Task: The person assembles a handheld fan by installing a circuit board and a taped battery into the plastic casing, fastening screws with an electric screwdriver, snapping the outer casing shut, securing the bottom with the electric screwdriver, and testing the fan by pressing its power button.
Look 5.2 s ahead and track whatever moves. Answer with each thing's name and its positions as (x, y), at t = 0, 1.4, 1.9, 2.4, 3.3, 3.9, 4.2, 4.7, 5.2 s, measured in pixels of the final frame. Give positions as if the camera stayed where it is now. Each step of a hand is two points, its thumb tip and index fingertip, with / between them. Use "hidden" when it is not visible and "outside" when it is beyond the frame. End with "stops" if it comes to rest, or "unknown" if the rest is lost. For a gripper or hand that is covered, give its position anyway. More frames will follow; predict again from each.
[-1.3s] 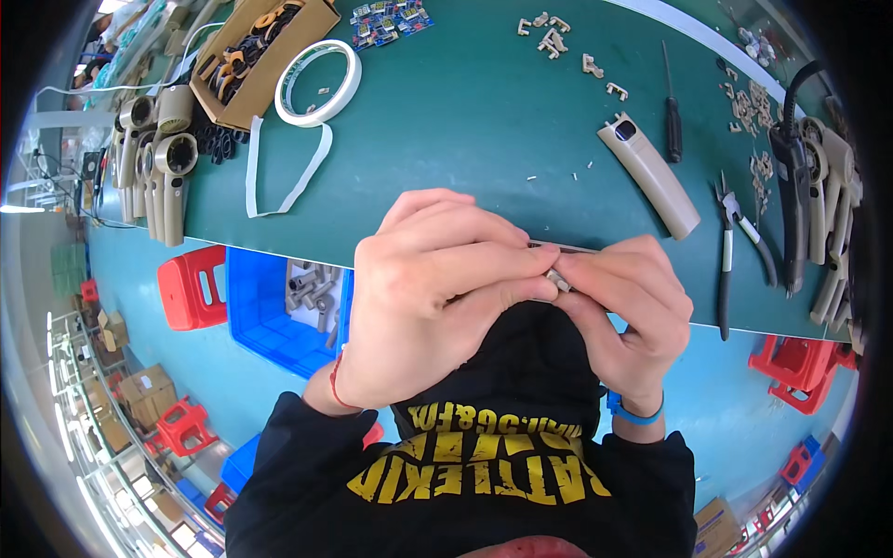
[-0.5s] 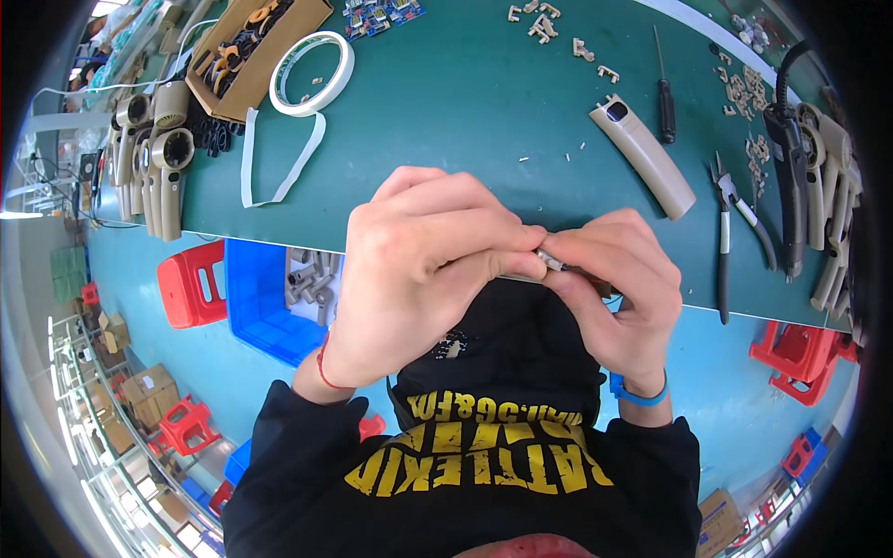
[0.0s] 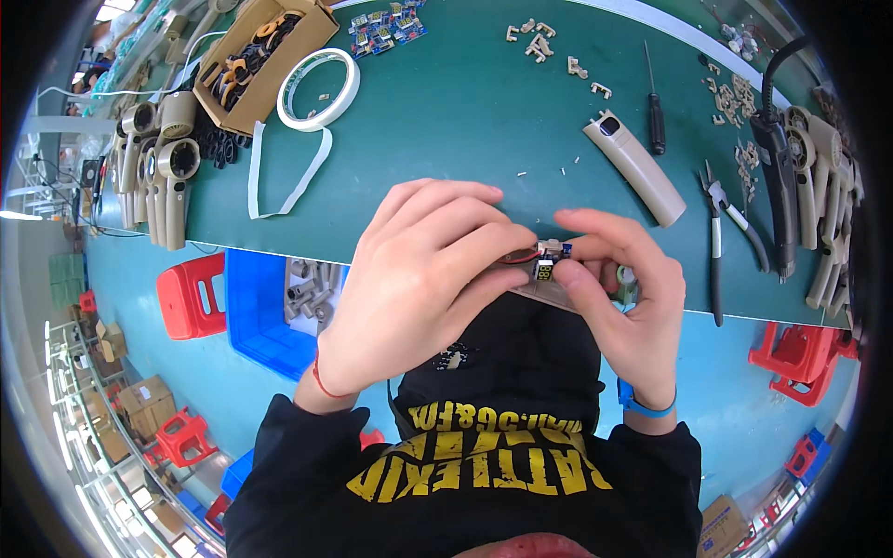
beige fan casing with round head: (537, 290) (537, 290) (537, 290) (512, 258) (508, 263) (494, 267) (487, 262) (489, 268) (491, 269)
blue circuit board with display: (550, 261) (542, 271) (541, 267) (555, 298) (548, 284) (523, 296) (513, 286) (512, 281) (505, 272)
green cylindrical battery: (627, 283) hidden hidden (632, 305) (618, 319) (610, 327) (605, 322) (598, 313) (595, 306)
small beige plastic clip: (550, 247) (542, 262) (541, 258) (550, 280) (545, 262) (522, 271) (513, 263) (515, 257) (509, 248)
left hand: (510, 282)/(523, 233) (513, 284)/(509, 268) (512, 282)/(504, 265) (479, 291)/(501, 261) (502, 295)/(504, 249) (484, 274)/(501, 248) (475, 289)/(509, 240) (475, 293)/(506, 242) (476, 301)/(499, 242)
right hand: (562, 271)/(562, 227) (555, 276)/(556, 258) (555, 275)/(555, 256) (561, 316)/(562, 276) (543, 315)/(560, 264) (517, 327)/(536, 276) (514, 312)/(527, 269) (512, 309)/(537, 263) (520, 308)/(532, 285)

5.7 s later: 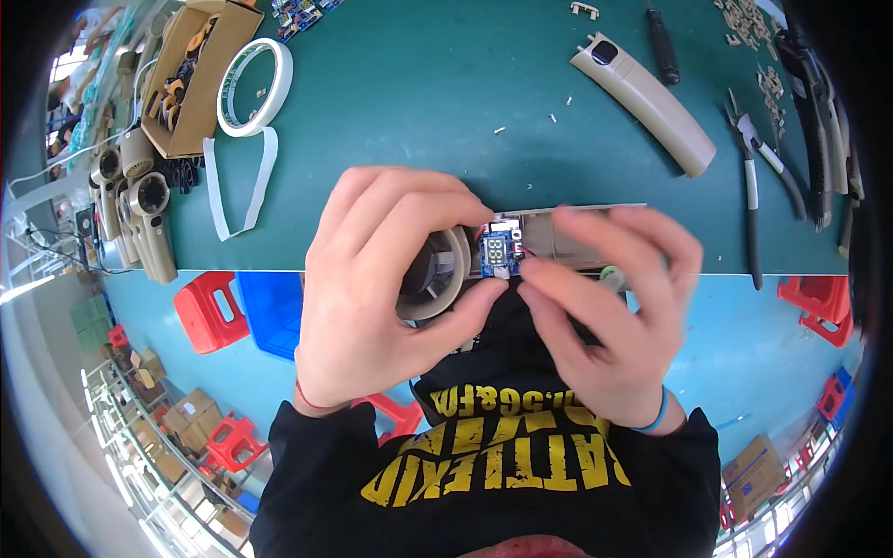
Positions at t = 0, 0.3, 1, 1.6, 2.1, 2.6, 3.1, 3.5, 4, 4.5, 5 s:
green cylindrical battery: (613, 279) (611, 288) (612, 293) (615, 296) (617, 298) (620, 296) (617, 298) (616, 298) (618, 295) stops
left hand: (475, 280)/(471, 221) (473, 280)/(464, 218) (470, 280)/(469, 220) (472, 282)/(473, 222) (470, 282)/(473, 220) (474, 283)/(482, 220) (473, 286)/(478, 223) (476, 289)/(473, 226) (489, 285)/(483, 227) (486, 282)/(479, 229) (480, 276)/(487, 207)
right hand: (547, 291)/(552, 259) (556, 282)/(563, 207) (555, 284)/(562, 217) (554, 287)/(564, 218) stops

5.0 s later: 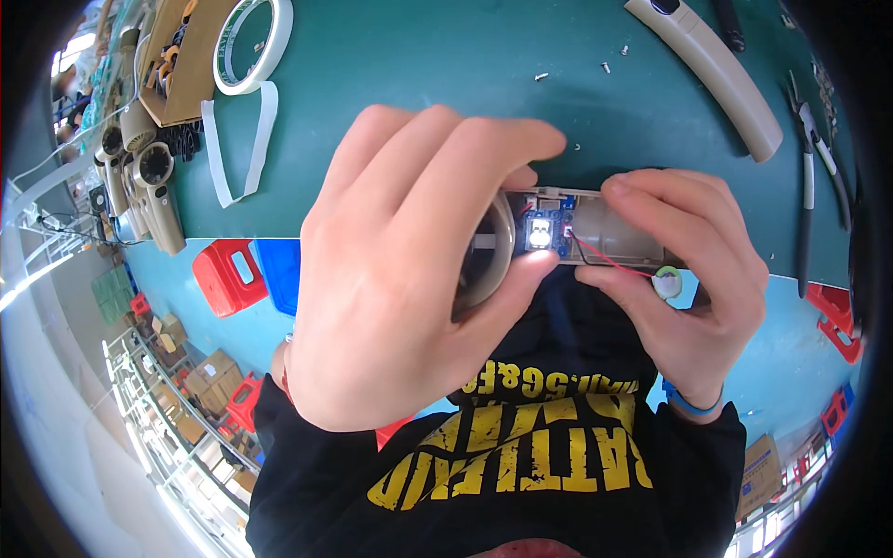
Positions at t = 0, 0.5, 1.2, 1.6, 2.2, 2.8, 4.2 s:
beige fan casing with round head: (533, 230) (539, 230) (582, 216) (541, 227) (541, 221) (547, 226) (572, 222)
green cylindrical battery: (667, 282) (663, 280) (668, 273) (666, 281) (622, 278) (569, 274) (567, 278)
left hand: (511, 253)/(524, 171) (509, 251)/(532, 192) (506, 245)/(536, 198) (505, 240)/(526, 189) (501, 240)/(523, 188) (518, 251)/(537, 176) (523, 243)/(528, 180)
right hand: (596, 276)/(618, 198) (599, 266)/(613, 197) (604, 268)/(616, 203) (602, 266)/(618, 176) (605, 260)/(606, 174) (615, 270)/(633, 196) unknown

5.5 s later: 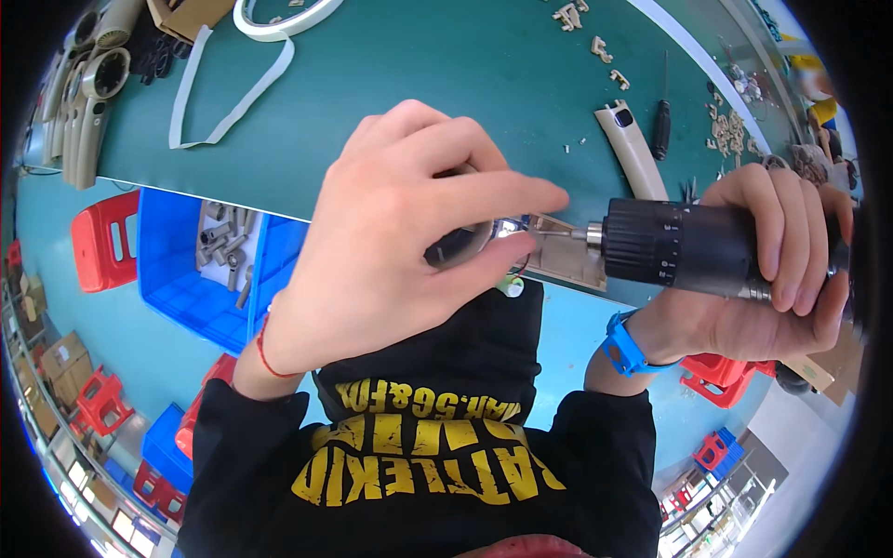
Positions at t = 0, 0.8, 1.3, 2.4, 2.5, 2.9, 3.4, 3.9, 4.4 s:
beige fan casing with round head: (509, 240) (509, 236) (504, 231) (522, 233) (524, 231) (527, 227) (523, 224) (519, 230) (514, 235)
green cylindrical battery: (511, 286) (513, 288) (509, 285) (499, 284) (498, 283) (496, 279) (491, 278) (493, 281) (495, 283)
black electric screwdriver: (712, 251) (697, 283) (672, 276) (678, 247) (677, 245) (659, 228) (644, 237) (646, 253) (798, 322)
left hand: (492, 246)/(533, 199) (494, 246)/(528, 211) (480, 254)/(528, 183) (486, 249)/(515, 180) (486, 242)/(514, 174) stops
right hand: (845, 305)/(852, 235) (827, 370)/(828, 315) (782, 440)/(813, 346) (793, 420)/(793, 368) (806, 412)/(809, 355) (786, 433)/(803, 355) (761, 406)/(785, 320) (784, 366)/(807, 285) (838, 312)/(847, 277)

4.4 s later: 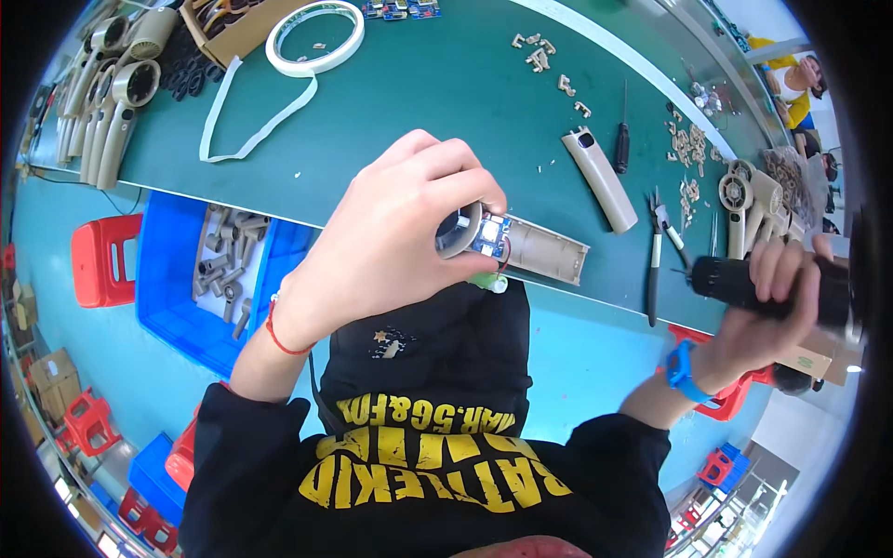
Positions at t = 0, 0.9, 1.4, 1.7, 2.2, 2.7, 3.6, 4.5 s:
beige fan casing with round head: (502, 240) (507, 247) (442, 206) (425, 197) stops
blue circuit board with display: (491, 234) (495, 244) (428, 201) stops
green cylindrical battery: (488, 282) (501, 279) (507, 278) (504, 275) (480, 288) (428, 283) (436, 288) (423, 295)
black electric screwdriver: (767, 286) (724, 215) stops
white tape roll: (315, 38) (315, 38) (315, 38) (315, 38) (154, 80) (317, 262) (310, 273) (340, 269)
left hand: (477, 256)/(493, 210) (481, 291)/(483, 208) (417, 255)/(426, 161) (273, 86)/(295, 49) (235, 134)/(208, 107) (368, 321)/(376, 291) (361, 341)/(344, 252) (371, 341)/(362, 245)
right hand: (805, 267)/(809, 235) (519, 318)/(580, 220) (488, 283)/(485, 245) (509, 315)/(480, 212) (448, 353)/(469, 233) (406, 344)/(414, 230) (421, 354)/(417, 240) (428, 338)/(404, 251)

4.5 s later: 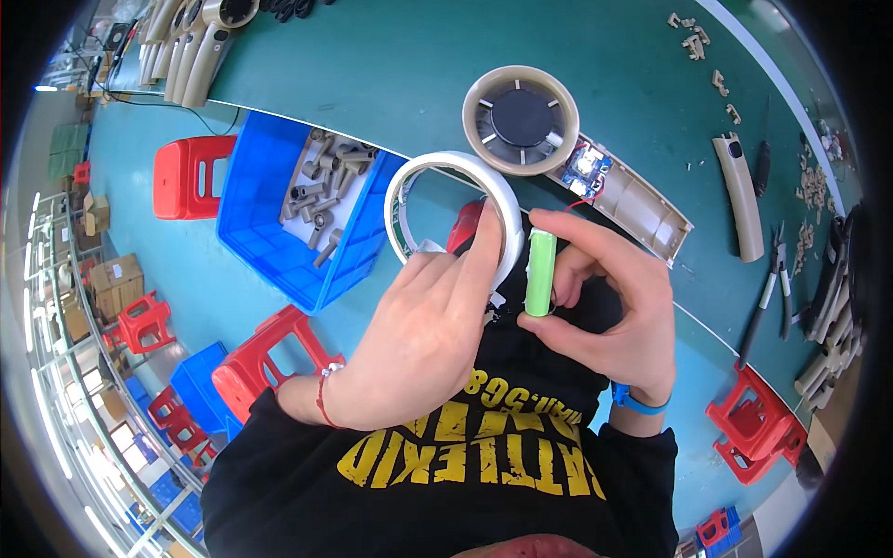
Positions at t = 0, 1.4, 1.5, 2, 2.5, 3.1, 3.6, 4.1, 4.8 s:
beige fan casing with round head: (575, 159) (575, 159) (575, 159) (575, 159) (575, 159) (575, 159) (575, 159) (597, 180) (606, 180)
green cylindrical battery: (540, 272) (545, 251) (542, 252) (547, 253) (549, 248) (596, 212) (612, 224) (687, 221) (658, 238)
white tape roll: (453, 223) (456, 225) (454, 223) (462, 218) (447, 241) (299, 151) (436, 2) stops
left hand: (467, 307)/(483, 202) (485, 307)/(501, 223) (484, 314)/(505, 224) (500, 299)/(503, 268) (497, 295)/(483, 297) (369, 196)/(347, 189) (447, 93)/(463, 1) (533, 154)/(614, 112) (534, 130)/(607, 95)
right hand: (530, 318)/(531, 219) (521, 297)/(552, 196) (521, 297)/(550, 194) (516, 304)/(554, 198) (513, 297)/(563, 197) (557, 273)/(611, 147) (588, 293)/(619, 153) (721, 262)/(668, 181) (699, 274)/(635, 192)

